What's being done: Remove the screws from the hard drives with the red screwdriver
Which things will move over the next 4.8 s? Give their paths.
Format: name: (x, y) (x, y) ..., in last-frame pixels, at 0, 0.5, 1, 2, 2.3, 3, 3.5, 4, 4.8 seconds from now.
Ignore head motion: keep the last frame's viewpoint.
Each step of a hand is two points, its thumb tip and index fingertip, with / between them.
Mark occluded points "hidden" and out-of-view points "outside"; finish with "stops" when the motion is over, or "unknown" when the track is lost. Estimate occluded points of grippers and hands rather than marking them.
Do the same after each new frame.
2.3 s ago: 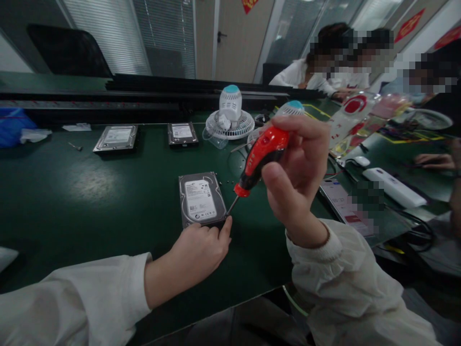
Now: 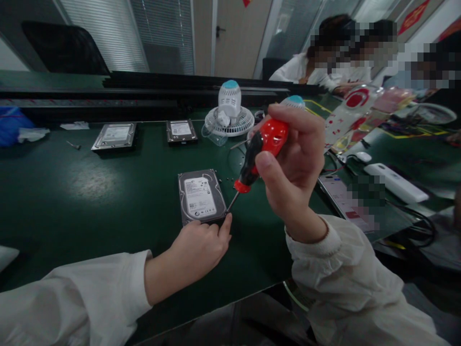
right hand: (264, 164)/(276, 109) (275, 164)/(272, 113) (262, 165)/(267, 114) (270, 163)/(272, 112) (273, 167)/(271, 113) unknown

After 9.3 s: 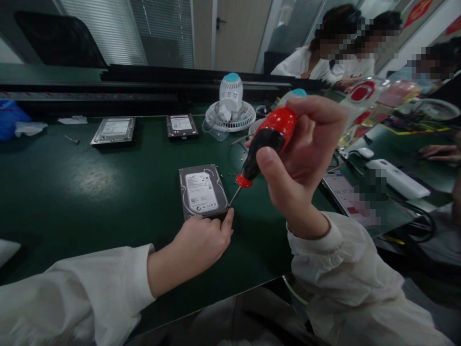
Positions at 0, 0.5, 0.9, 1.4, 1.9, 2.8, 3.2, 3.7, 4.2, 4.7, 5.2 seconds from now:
right hand: (261, 160)/(293, 108) (259, 159)/(293, 110) (258, 159)/(293, 113) (264, 160)/(290, 110) (276, 155)/(290, 106) unknown

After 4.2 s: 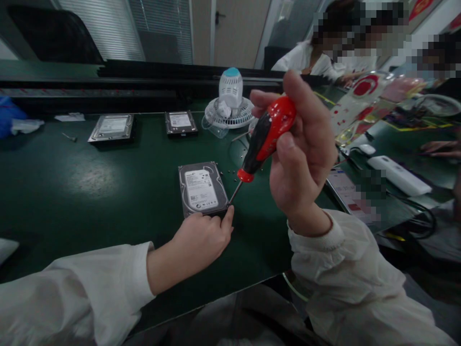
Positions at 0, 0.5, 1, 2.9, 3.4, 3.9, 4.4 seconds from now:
red and black screwdriver: (261, 141) (262, 143) (268, 148) (264, 149) (262, 147) (260, 149) (266, 152)
right hand: (282, 151)/(294, 80) (278, 156)/(293, 89) (268, 159)/(292, 95) (290, 158)/(295, 86) (290, 163)/(298, 91) (284, 163)/(302, 101) (268, 158)/(297, 103)

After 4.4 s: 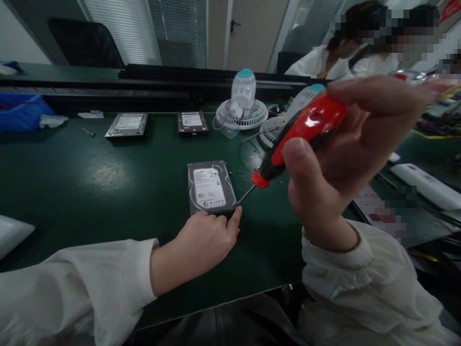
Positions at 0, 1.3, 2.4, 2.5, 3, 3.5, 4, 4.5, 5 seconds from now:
red and black screwdriver: (286, 143) (283, 140) (277, 138) (277, 137) (284, 139) (282, 139) (279, 138) (280, 137) (288, 137)
right hand: (288, 151)/(329, 85) (317, 159)/(336, 69) (299, 158)/(323, 75) (299, 156)/(329, 74) (286, 151)/(328, 87) (308, 142)/(317, 75) (302, 140)/(314, 69) (279, 143)/(329, 66) (293, 148)/(326, 81)

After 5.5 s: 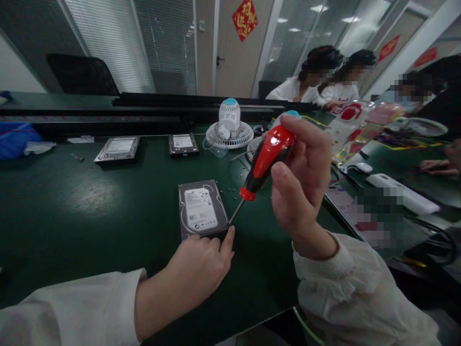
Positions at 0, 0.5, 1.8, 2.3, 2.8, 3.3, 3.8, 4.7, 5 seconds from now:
red and black screwdriver: (262, 164) (256, 162) (261, 162) (272, 158) (279, 198) (259, 221) (264, 226) stops
left hand: (226, 252)/(234, 228) (227, 253)/(233, 228) (227, 253)/(233, 227) (228, 252)/(232, 227) (225, 252)/(233, 229) (221, 255)/(234, 235) (219, 255)/(234, 235) (221, 255)/(235, 233) (221, 245)/(227, 236)
right hand: (271, 176)/(286, 122) (267, 177)/(280, 112) (277, 161)/(285, 112) (285, 151)/(300, 109) (275, 214)/(302, 213) (259, 254)/(257, 250) (245, 188)/(245, 191) (227, 191)/(227, 184) (229, 187)/(232, 189)

